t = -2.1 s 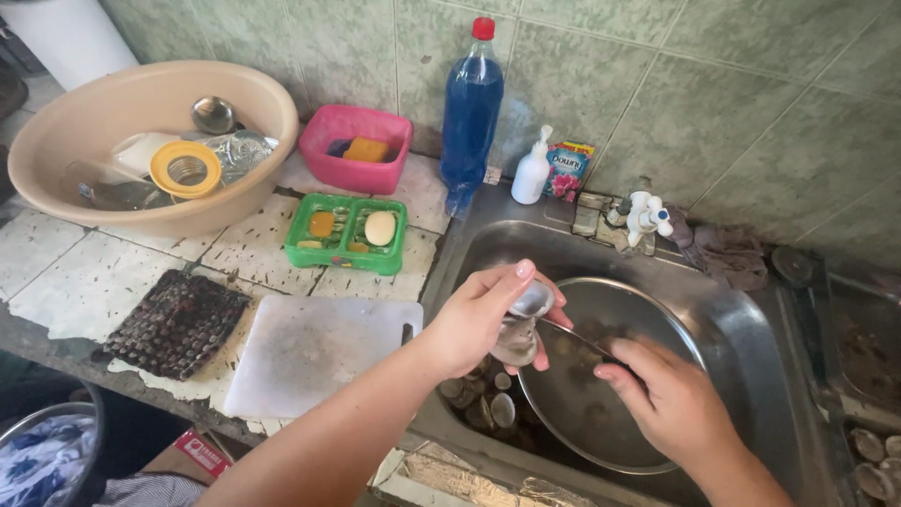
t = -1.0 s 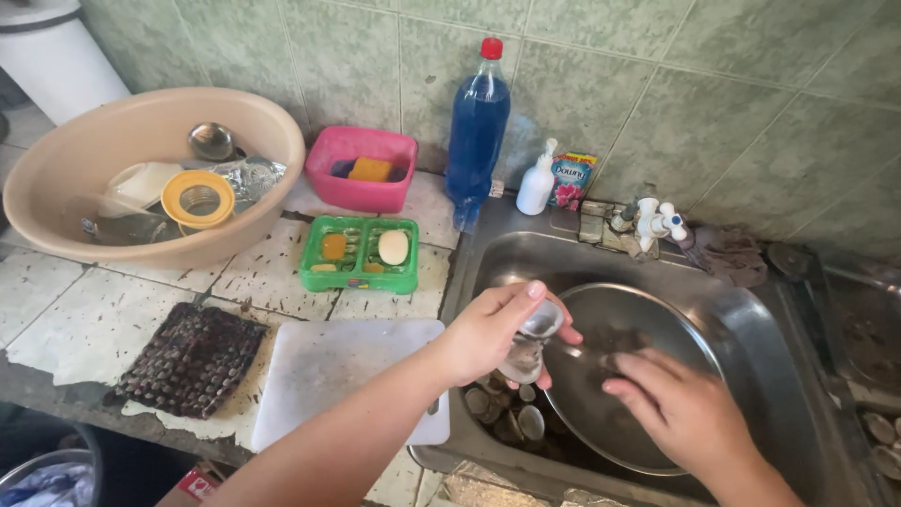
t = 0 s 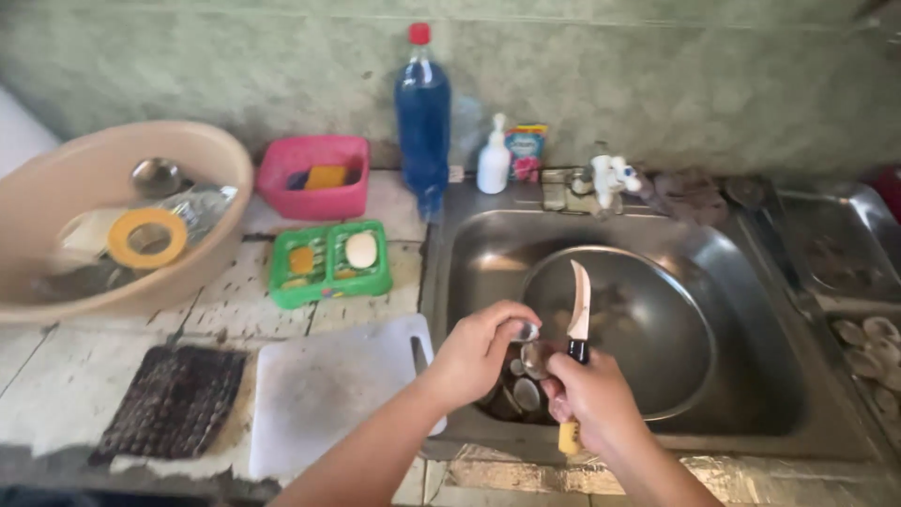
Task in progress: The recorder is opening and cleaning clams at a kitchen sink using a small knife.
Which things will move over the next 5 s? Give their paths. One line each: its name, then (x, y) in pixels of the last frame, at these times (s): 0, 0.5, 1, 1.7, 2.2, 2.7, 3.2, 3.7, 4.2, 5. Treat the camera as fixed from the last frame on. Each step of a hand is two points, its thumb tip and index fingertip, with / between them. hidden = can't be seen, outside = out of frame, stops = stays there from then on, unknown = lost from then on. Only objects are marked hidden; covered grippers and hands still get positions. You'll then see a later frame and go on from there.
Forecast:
small curved knife with yellow handle: (577, 348) (614, 348) (702, 331) (648, 335) (620, 298) (618, 188) (620, 198) (612, 201) (619, 190) (608, 346)
opened clam with meat: (536, 359) (568, 349) (661, 339) (610, 340) (583, 303) (577, 265) (589, 260) (576, 254) (568, 268) (588, 343)
empty clam shell half: (524, 331) (537, 316) (624, 335) hidden hidden hidden hidden hidden hidden hidden
left hand: (515, 325)/(531, 321) (534, 308)/(546, 304) (620, 336)/(627, 324) (601, 339)/(592, 327) (566, 282)/(585, 288) (568, 254)/(580, 255) (586, 248)/(590, 247) (573, 248)/(576, 240) (570, 260)/(571, 258) (550, 335)/(584, 298)
right hand: (553, 361)/(540, 358) (584, 353)/(574, 341) (675, 348)/(652, 333) (623, 355)/(614, 350) (601, 305)/(593, 305) (607, 200)/(615, 193) (613, 206)/(606, 175) (605, 208)/(623, 201) (607, 189)/(630, 196) (582, 349)/(580, 337)

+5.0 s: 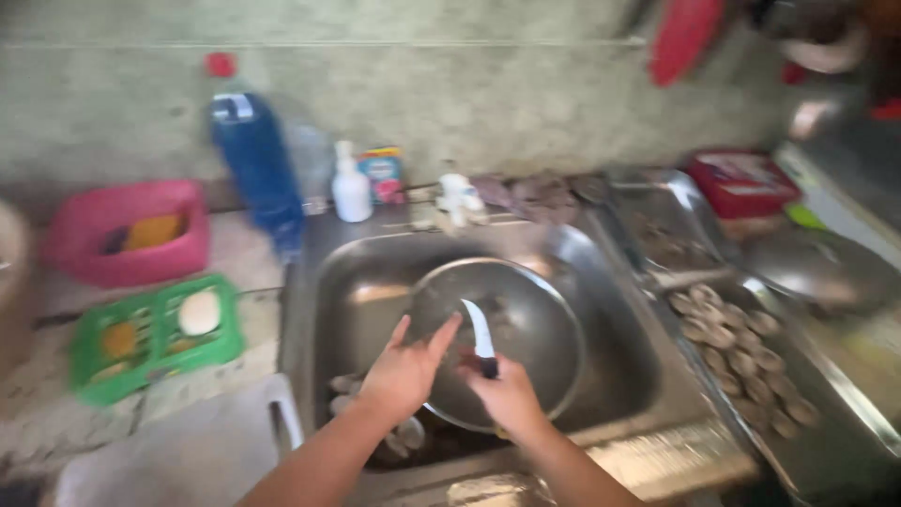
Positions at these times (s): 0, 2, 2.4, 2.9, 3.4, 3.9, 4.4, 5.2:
small curved knife with yellow handle: (487, 363) (840, 397) (602, 397) (374, 412) (291, 425) (290, 427) stops
closed dark clam: hidden hidden (473, 353) (222, 454) (201, 461) stops
left hand: (425, 368)/(453, 321) (494, 390)/(489, 385) (482, 369)/(475, 353) (224, 467)/(219, 448) (201, 475)/(198, 453) stops
right hand: (462, 372)/(461, 359) (769, 426)/(759, 415) (585, 407)/(575, 390) (375, 429)/(375, 426) (294, 435)/(288, 416) (292, 439)/(287, 418) (291, 440)/(286, 420) (285, 444)/(280, 423)

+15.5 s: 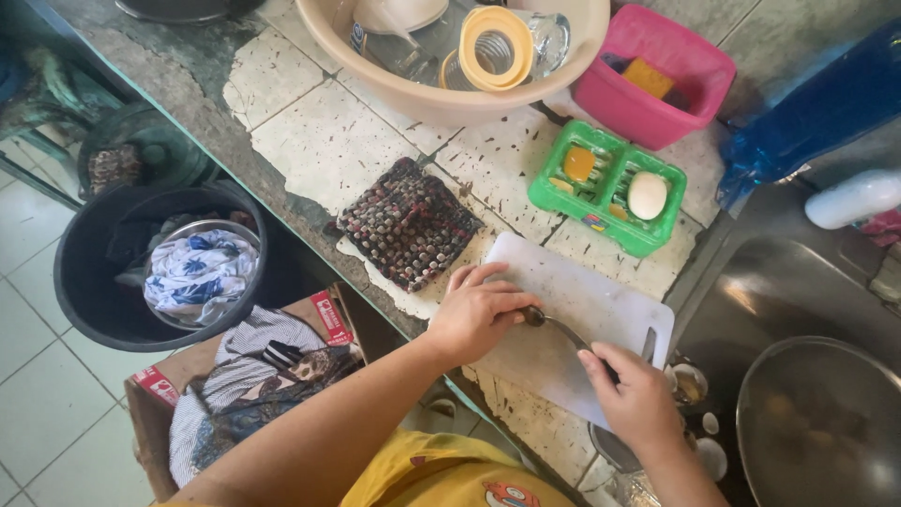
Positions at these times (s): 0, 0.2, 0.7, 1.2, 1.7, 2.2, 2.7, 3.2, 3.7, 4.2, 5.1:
small curved knife with yellow handle: (591, 353) (592, 354) (593, 353) (592, 352) (592, 342) (598, 332) (601, 315) (591, 332) (578, 322) (645, 325) (801, 459)
closed dark clam: (532, 315) (533, 316) (534, 315) (533, 315) (534, 315) (533, 316) (533, 311) (527, 316) (551, 305) (622, 308) (776, 442)
left hand: (518, 320)/(538, 304) (519, 321)/(539, 304) (519, 320)/(538, 304) (519, 320)/(537, 304) (518, 320)/(536, 304) (519, 321)/(538, 302) (518, 319)/(536, 299) (518, 326)/(532, 305) (556, 318)/(553, 295) (613, 325)/(615, 297) (778, 454)/(789, 433)
right hand: (584, 357)/(593, 350) (584, 357)/(593, 352) (585, 357)/(594, 350) (585, 356)/(594, 350) (596, 359)/(602, 353) (597, 339)/(606, 344) (593, 329)/(588, 321) (580, 332)/(576, 336) (574, 336)/(579, 303) (635, 331)/(644, 298) (797, 479)/(819, 422)

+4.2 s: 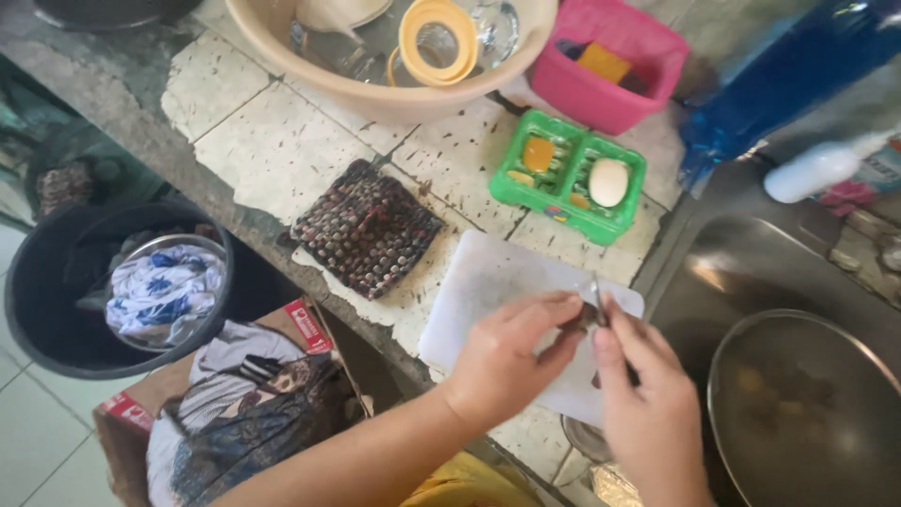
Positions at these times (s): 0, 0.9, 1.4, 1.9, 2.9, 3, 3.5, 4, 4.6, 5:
small curved knife with yellow handle: (608, 331) (770, 467) (761, 466) (675, 410) (553, 340) (553, 341) (550, 345) (574, 362) (553, 343) (557, 331)
closed dark clam: (581, 317) (743, 454) (760, 475) (689, 407) (500, 320) (502, 321) (501, 326) (510, 336) (510, 328) (514, 318)
left hand: (574, 335)/(573, 306) (747, 465)/(755, 445) (759, 481)/(771, 458) (673, 425)/(696, 385) (494, 331)/(508, 312) (495, 332)/(509, 313) (494, 335)/(508, 317) (500, 344)/(515, 321) (502, 337)/(515, 315) (507, 326)/(516, 305)
right hand: (599, 339)/(606, 302) (768, 488)/(788, 427) (763, 485)/(776, 432) (688, 371)/(661, 368) (554, 347)/(555, 332) (554, 347)/(555, 333) (554, 359)/(552, 337) (569, 374)/(556, 345) (545, 348)/(549, 331) (556, 341)/(556, 328)

